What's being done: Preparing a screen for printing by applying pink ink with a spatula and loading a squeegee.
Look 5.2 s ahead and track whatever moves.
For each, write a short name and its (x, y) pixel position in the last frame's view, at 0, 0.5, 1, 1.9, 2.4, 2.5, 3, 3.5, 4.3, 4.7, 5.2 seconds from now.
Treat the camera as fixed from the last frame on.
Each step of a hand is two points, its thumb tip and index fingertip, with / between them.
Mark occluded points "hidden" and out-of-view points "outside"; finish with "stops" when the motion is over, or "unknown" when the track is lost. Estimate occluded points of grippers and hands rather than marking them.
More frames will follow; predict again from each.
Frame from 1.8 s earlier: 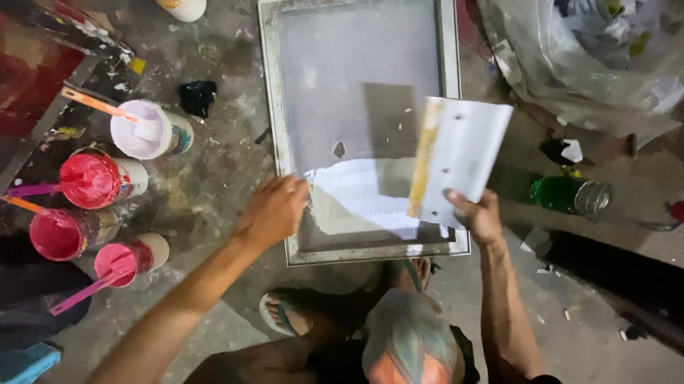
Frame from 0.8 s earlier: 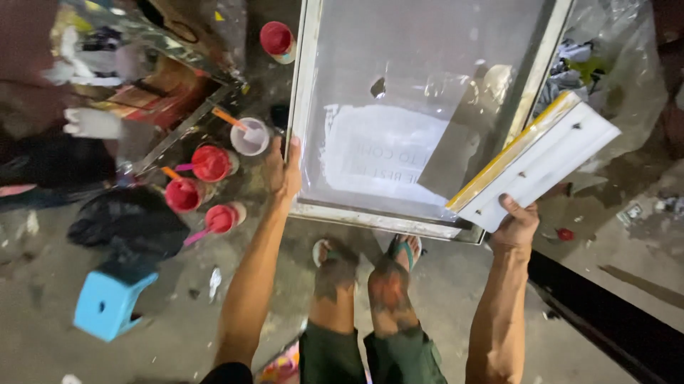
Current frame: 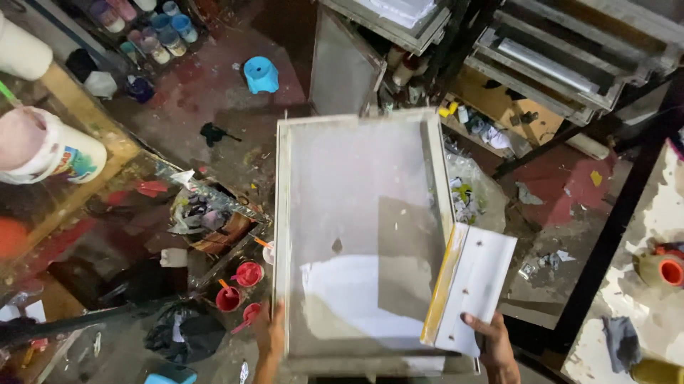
metal screen frame with white ink: (369, 240) (374, 21) outside (290, 36) (336, 65) (349, 42) (357, 9) outside (378, 8) outside outside
squeegee with yellow blade: (470, 288) (531, 92) outside (456, 93) (442, 102) (445, 91) (430, 85) outside outside outside outside
left hand: (280, 302)/(277, 294) (242, 106)/(231, 96) outside (241, 146)/(233, 149) (269, 136)/(256, 131) (271, 105)/(261, 100) (276, 25)/(270, 26) (302, 3)/outside outside outside outside
right hand: (464, 317)/(458, 300) (502, 127)/(501, 106) (505, 17)/(499, 3) (453, 129)/(446, 119) (437, 129)/(437, 124) (439, 116)/(439, 112) (419, 111)/(424, 105) outside (372, 11)/outside outside outside

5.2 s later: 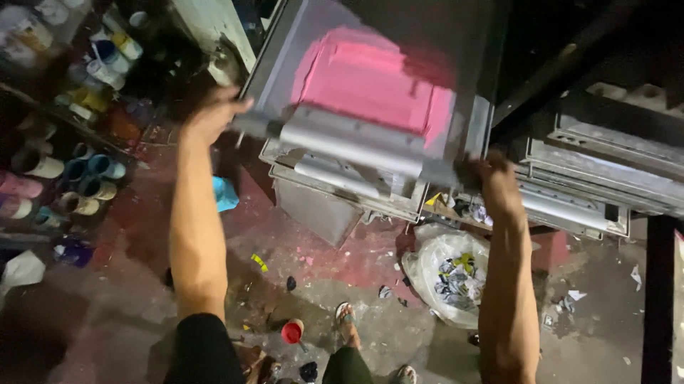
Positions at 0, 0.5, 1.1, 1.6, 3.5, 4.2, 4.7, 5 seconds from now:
metal screen frame with pink ink: (379, 59) (347, 161) (362, 323) outside (390, 296) (374, 343) stops
squeegee with pink-inked red blade: (353, 141) (293, 272) outside outside (429, 362) outside stops
left hand: (250, 104)/(243, 90) (185, 181)/(185, 195) outside outside outside outside outside outside
right hand: (462, 160)/(467, 171) (455, 275)/(432, 294) outside outside (420, 310)/(416, 306) outside outside outside

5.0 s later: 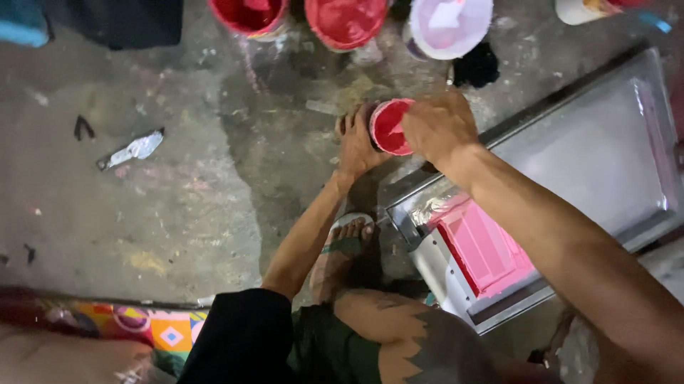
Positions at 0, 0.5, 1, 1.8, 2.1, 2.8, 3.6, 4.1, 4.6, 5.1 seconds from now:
small cup of pink ink: (395, 127) (420, 119) (424, 123) (418, 123) (414, 120) (421, 123) (416, 125) (417, 124) (422, 129) (416, 127)
pink spatula with magenta handle: (402, 126) (434, 154) (446, 176) (454, 188) (466, 167) (442, 178) (452, 193) (439, 166) (441, 184) (449, 195)
right hand: (419, 120)/(427, 127) (448, 204)/(462, 197) (475, 219)/(477, 219) (477, 227)/(489, 230) (492, 211)/(509, 216) (447, 217)/(461, 232) (470, 236)/(484, 246) (465, 191)/(454, 213) (467, 211)/(454, 230) (477, 224)/(461, 246)

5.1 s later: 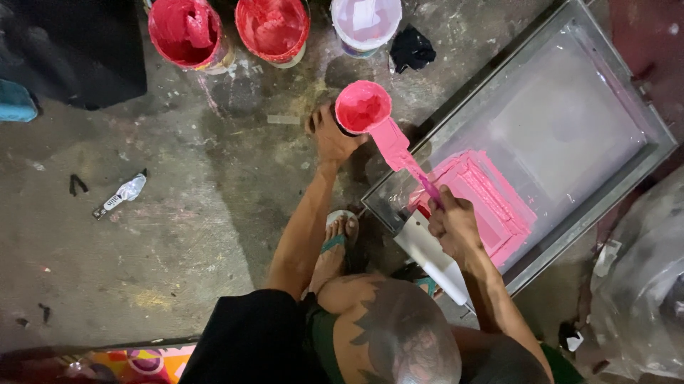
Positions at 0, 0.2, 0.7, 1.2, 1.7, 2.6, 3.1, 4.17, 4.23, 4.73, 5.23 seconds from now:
squeegee with pink-inked red blade: (432, 254) (432, 254) (432, 254) (432, 254) (432, 254) (474, 247) (498, 193) (488, 166) (490, 161) (467, 144) (433, 140)
pink spatula with magenta handle: (409, 163) (414, 152) (391, 146) (397, 164) (474, 227) (535, 322) (499, 309) (516, 265) (531, 262) (528, 236) (482, 196)
left hand: (370, 136)/(331, 103) (368, 137)/(329, 103) (371, 134)/(330, 101) (369, 136)/(328, 107) (358, 133)/(332, 107) (457, 247)/(463, 249) (462, 203)/(462, 194) (458, 179)/(448, 154) (457, 177)/(448, 146) (436, 164)/(431, 120) (404, 158)/(402, 124)
right hand: (442, 185)/(432, 208) (452, 174)/(440, 200) (413, 170)/(405, 191) (422, 186)/(413, 205) (492, 245)/(473, 263) (539, 367)/(529, 383) (511, 354)/(503, 366) (574, 317)/(561, 327) (601, 312)/(590, 318) (583, 278)/(542, 257) (550, 252)/(540, 259)

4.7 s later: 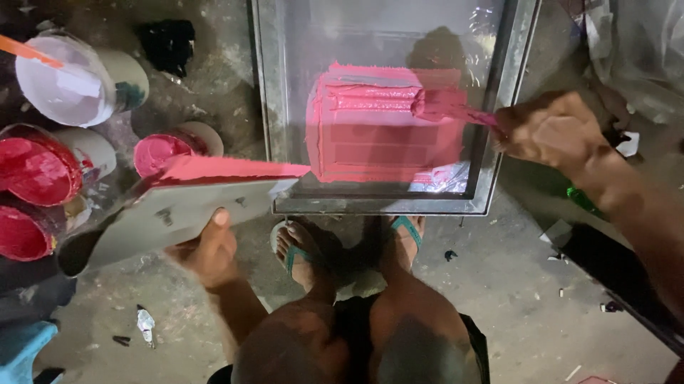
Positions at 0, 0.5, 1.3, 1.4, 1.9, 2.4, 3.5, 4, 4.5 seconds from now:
squeegee with pink-inked red blade: (182, 208) (163, 229) (67, 227) (94, 181) (140, 94) (138, 95) hidden (122, 165) (126, 190)
pink spatula with magenta handle: (457, 111) (390, 100) (372, 146) (302, 153) (236, 163) (253, 186) (472, 200) (497, 144) (508, 105)
left hand: (218, 210)/(159, 191) (195, 226)/(136, 225) (84, 253)/(86, 268) (85, 218)/(64, 219) (137, 152)/(104, 122) (143, 148)/(107, 126) unknown
right hand: (546, 115)/(490, 120) (503, 101)/(497, 117) (404, 177)/(414, 172) (358, 176)/(361, 179) (287, 166)/(286, 183) (295, 182)/(308, 206) (475, 230)/(479, 248) (503, 176)/(535, 200) (647, 144)/(613, 125)

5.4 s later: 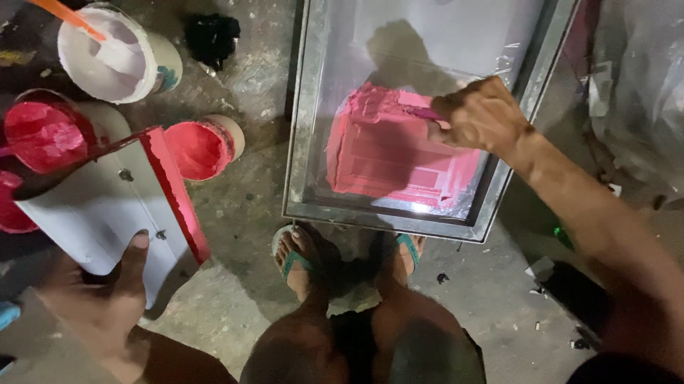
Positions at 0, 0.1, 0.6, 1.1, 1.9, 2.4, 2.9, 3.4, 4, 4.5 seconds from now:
squeegee with pink-inked red blade: (118, 213) (122, 214) (170, 177) (174, 177) (167, 189) (145, 222) (146, 264) (135, 301) (126, 317) (104, 314)
pink spatula with magenta handle: (401, 108) (425, 113) (514, 144) (504, 130) (467, 98) (416, 89) (383, 75) (347, 100) (350, 157) (380, 169)
left hand: (138, 234)/(108, 229) (141, 235)/(110, 231) (185, 202)/(155, 188) (194, 201)/(162, 198) (189, 211)/(160, 214) (166, 244)/(141, 239) (163, 284)/(136, 330) (161, 317)/(142, 360) (151, 326)/(136, 358) (128, 328)/(115, 352)
right hand: (433, 119)/(460, 117) (456, 132)/(482, 134) (545, 186)/(576, 198) (582, 135)/(587, 131) (573, 85)/(545, 106) (500, 64)/(459, 62) (424, 38)/(458, 43) (383, 45)/(398, 70) (392, 115)/(401, 142) (423, 166)/(424, 170)

